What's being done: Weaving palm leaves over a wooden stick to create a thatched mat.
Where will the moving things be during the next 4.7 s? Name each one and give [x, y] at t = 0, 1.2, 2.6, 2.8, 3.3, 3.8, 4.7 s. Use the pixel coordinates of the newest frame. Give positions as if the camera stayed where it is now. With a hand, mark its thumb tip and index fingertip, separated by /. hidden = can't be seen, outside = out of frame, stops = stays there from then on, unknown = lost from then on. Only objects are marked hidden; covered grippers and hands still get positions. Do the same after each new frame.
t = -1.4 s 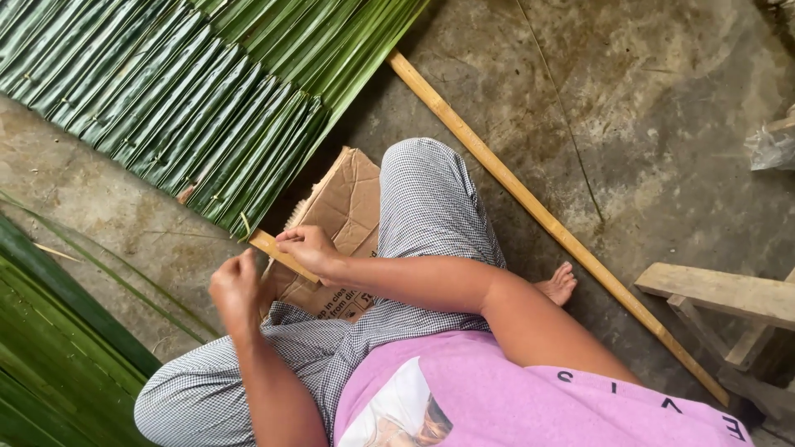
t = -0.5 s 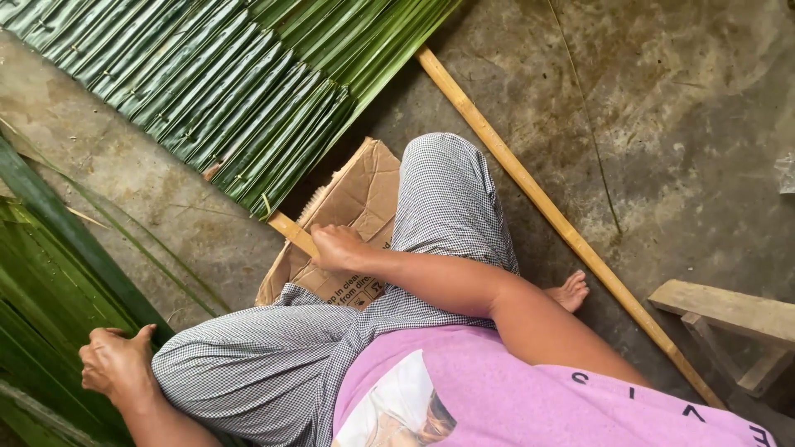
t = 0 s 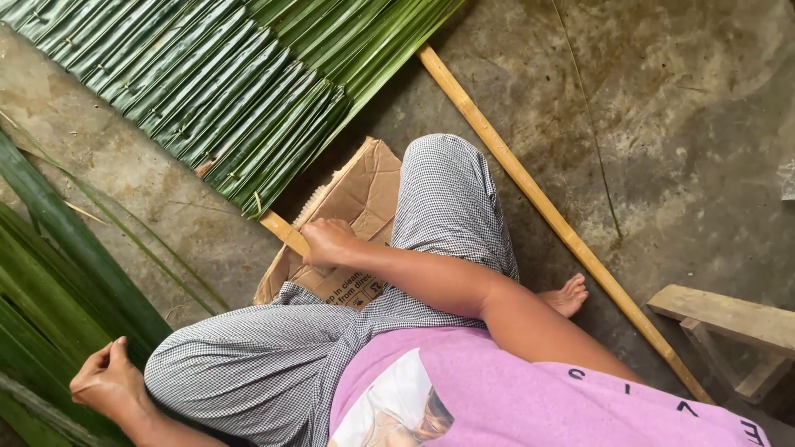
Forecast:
woven palm leaf mat on wooden stick: [226, 77] [216, 84] [201, 111] stops
long green palm leaf: hidden hidden [189, 340] [191, 339] [189, 346] [180, 345] [167, 302]
long green palm leaf: hidden hidden [83, 321] [75, 321] [69, 367] [60, 337] [158, 300]
left hand: [116, 343]/[109, 346] [85, 397]/[67, 404] [122, 321]/[86, 345] [101, 325]/[74, 347] [68, 320]/[54, 314] [89, 281]/[63, 250] [238, 239]/[230, 209]
right hand: [314, 259]/[317, 251] [305, 251]/[317, 251] [265, 233]/[247, 242] [264, 234]/[245, 244] [257, 242]/[236, 245] [257, 224]/[235, 222] [269, 221]/[242, 185]

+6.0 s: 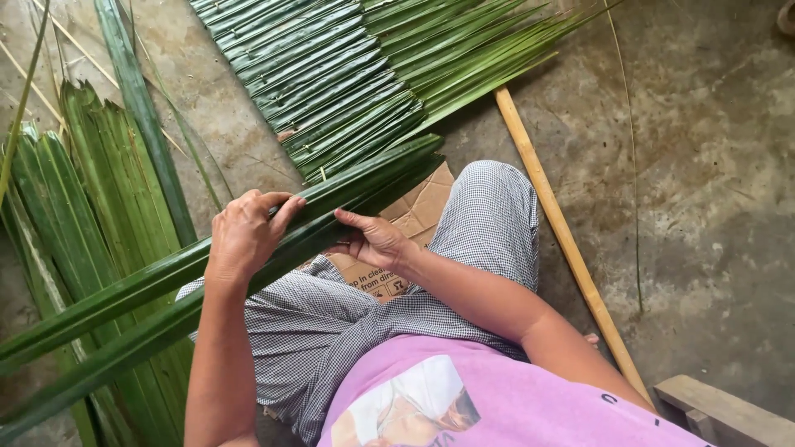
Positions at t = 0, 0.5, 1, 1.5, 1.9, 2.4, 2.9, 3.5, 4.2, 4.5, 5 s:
long green palm leaf: [255, 276] [218, 270] [214, 272] [223, 277] [217, 317] [227, 257] [230, 247] stops
long green palm leaf: [205, 257] [214, 250] [211, 246] [219, 249] [213, 299] [222, 243] [226, 235] stops
left hand: [297, 201]/[293, 204] [303, 193]/[293, 187] [296, 181]/[284, 171] [314, 187]/[287, 178] [320, 237]/[301, 238] [305, 209]/[294, 189] [308, 210]/[289, 186] [316, 214]/[292, 186] [318, 215]/[304, 184] [314, 210]/[297, 186] [289, 202]/[283, 212]
right hand: [339, 211]/[330, 211] [343, 193]/[336, 187] [348, 168]/[343, 168] [347, 178]/[340, 179] [350, 228]/[348, 235] [350, 173]/[358, 166] [343, 169]/[350, 169] [344, 168]/[340, 173] stops

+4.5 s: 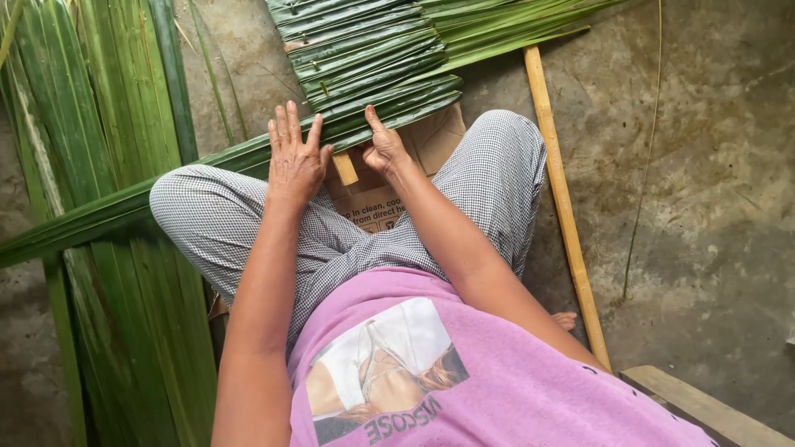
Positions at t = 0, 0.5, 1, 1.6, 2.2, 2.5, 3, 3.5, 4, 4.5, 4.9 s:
long green palm leaf: [242, 168] [237, 170] [255, 178] [266, 137] [411, 91] [415, 116] [409, 117] [414, 125] stops
long green palm leaf: [240, 155] [235, 158] [251, 166] [264, 125] [405, 69] [410, 98] [404, 99] [409, 107] stops
left hand: [331, 147]/[317, 116] [306, 132]/[297, 141] [341, 117]/[318, 136] [327, 106]/[327, 113] [322, 82]/[325, 87] [332, 113]/[334, 116] [338, 113]/[338, 117] [338, 116]/[340, 122] [331, 117]/[341, 123] [316, 121]/[328, 122] [320, 127]/[333, 120]
right hand: [370, 109]/[363, 117] [368, 106]/[361, 115] [371, 107]/[366, 117] [365, 95]/[368, 113] [494, 68]/[454, 36] [465, 69]/[461, 78] [423, 88]/[435, 103] [433, 94]/[443, 103] [434, 97]/[448, 115] [438, 101]/[444, 117] [436, 90]/[445, 111]

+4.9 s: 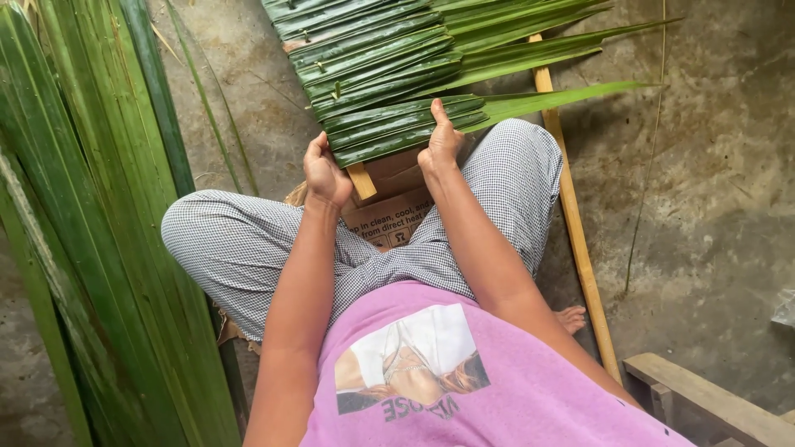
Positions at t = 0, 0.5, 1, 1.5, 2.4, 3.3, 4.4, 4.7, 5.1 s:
woven palm leaf mat on wooden stick: [385, 43] [385, 43] [385, 43] [385, 43] [422, 41] [424, 54] [427, 48] [425, 48] [422, 41]
long green palm leaf: [416, 130] [418, 133] [420, 127] [420, 130] [455, 150] [449, 131] [448, 122] [447, 119] [445, 116]
long green palm leaf: [411, 113] [413, 115] [416, 109] [416, 112] [451, 128] [443, 111] [443, 102] [441, 99] [438, 95]
left hand: [322, 135]/[335, 127] [326, 134]/[332, 125] [328, 124]/[326, 127] [313, 113]/[328, 106] [331, 77]/[349, 88] [339, 81]/[344, 92] [345, 84]/[358, 87] [344, 85]/[359, 88] [368, 109]/[351, 80]
right hand: [436, 98]/[443, 117] [438, 103]/[443, 118] [442, 93]/[442, 112] [440, 96]/[445, 112] [480, 101]/[484, 124] [483, 90]/[474, 99] [486, 80]/[474, 98] [481, 74]/[470, 85] [474, 74]/[464, 88]

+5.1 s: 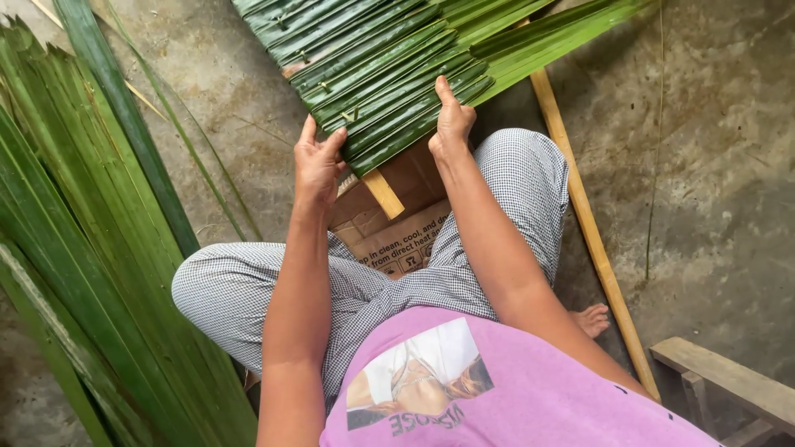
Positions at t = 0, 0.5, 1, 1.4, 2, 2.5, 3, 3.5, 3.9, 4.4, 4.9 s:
woven palm leaf mat on wooden stick: [385, 57] [377, 53] [367, 50] [362, 50] [365, 52] [359, 48] [361, 34] [358, 40] [358, 43] [381, 68] [387, 66]
thin green stitching strip: [354, 114] [354, 114] [354, 114] [354, 114] [336, 127] [354, 113] [326, 108] [330, 109] [354, 114] [347, 118] [355, 123]
left hand: [342, 131]/[323, 106] [350, 127]/[327, 110] [342, 122]/[331, 127] [340, 123]/[327, 127] [297, 134]/[303, 109] [341, 130]/[382, 115] [294, 104]/[300, 95] [306, 106]/[302, 91] [346, 119]/[350, 107] [338, 123]/[346, 114] [343, 123]/[352, 119]
right hand: [442, 79]/[435, 93] [430, 79]/[438, 101] [394, 102]/[413, 140] [377, 127]/[367, 135] [374, 134]/[376, 148] [369, 138]/[370, 152] [368, 139]/[363, 141] [368, 133]/[371, 147] [367, 133]/[371, 145] [373, 123]/[377, 134] [373, 121]/[376, 130]

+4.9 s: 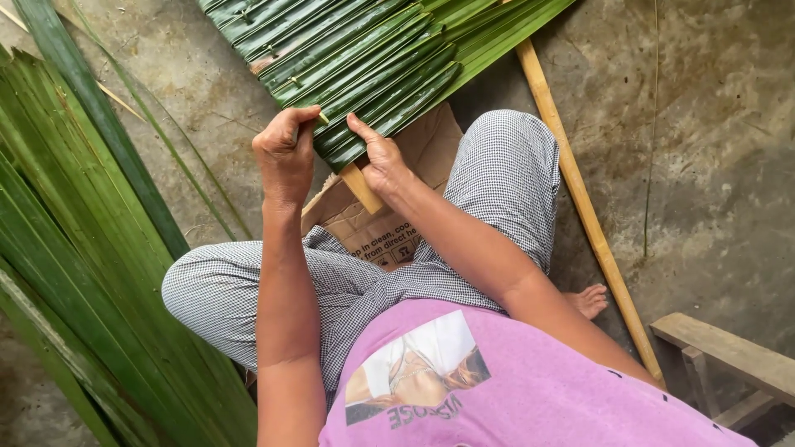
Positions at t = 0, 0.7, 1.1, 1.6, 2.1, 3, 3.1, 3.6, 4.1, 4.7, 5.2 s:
woven palm leaf mat on wooden stick: [360, 53] [356, 53] [355, 47] [353, 41] [352, 42] [352, 42] [351, 42] stops
long green palm leaf: [406, 114] [404, 114] [402, 114] [406, 106] [408, 103] [407, 102] [406, 102] [406, 102] [403, 100] stops
long green palm leaf: [394, 97] [391, 96] [391, 96] [394, 86] [396, 84] [395, 83] [394, 83] [394, 83] [391, 82] [391, 79] [387, 84]
thin green stitching strip: [322, 117] [325, 118] [323, 113] [290, 118] [282, 115] stops
left hand: [313, 117]/[321, 113] [320, 117]/[328, 115] [320, 114]/[320, 113] [278, 135]/[285, 125] [336, 150]/[336, 149] [331, 142]/[326, 141] [328, 139]/[325, 144] [314, 139]/[330, 125] [327, 136]/[328, 132] [346, 133]/[340, 134] [308, 144]/[299, 123]
right hand: [348, 113]/[353, 121] [346, 112]/[350, 120] [343, 111]/[348, 118] [344, 104]/[346, 111] [345, 96]/[347, 106] [344, 96]/[351, 106] [343, 96]/[350, 106] [342, 96]/[352, 106] [338, 97]/[350, 107] [342, 101]/[350, 109] [334, 101]/[346, 114]

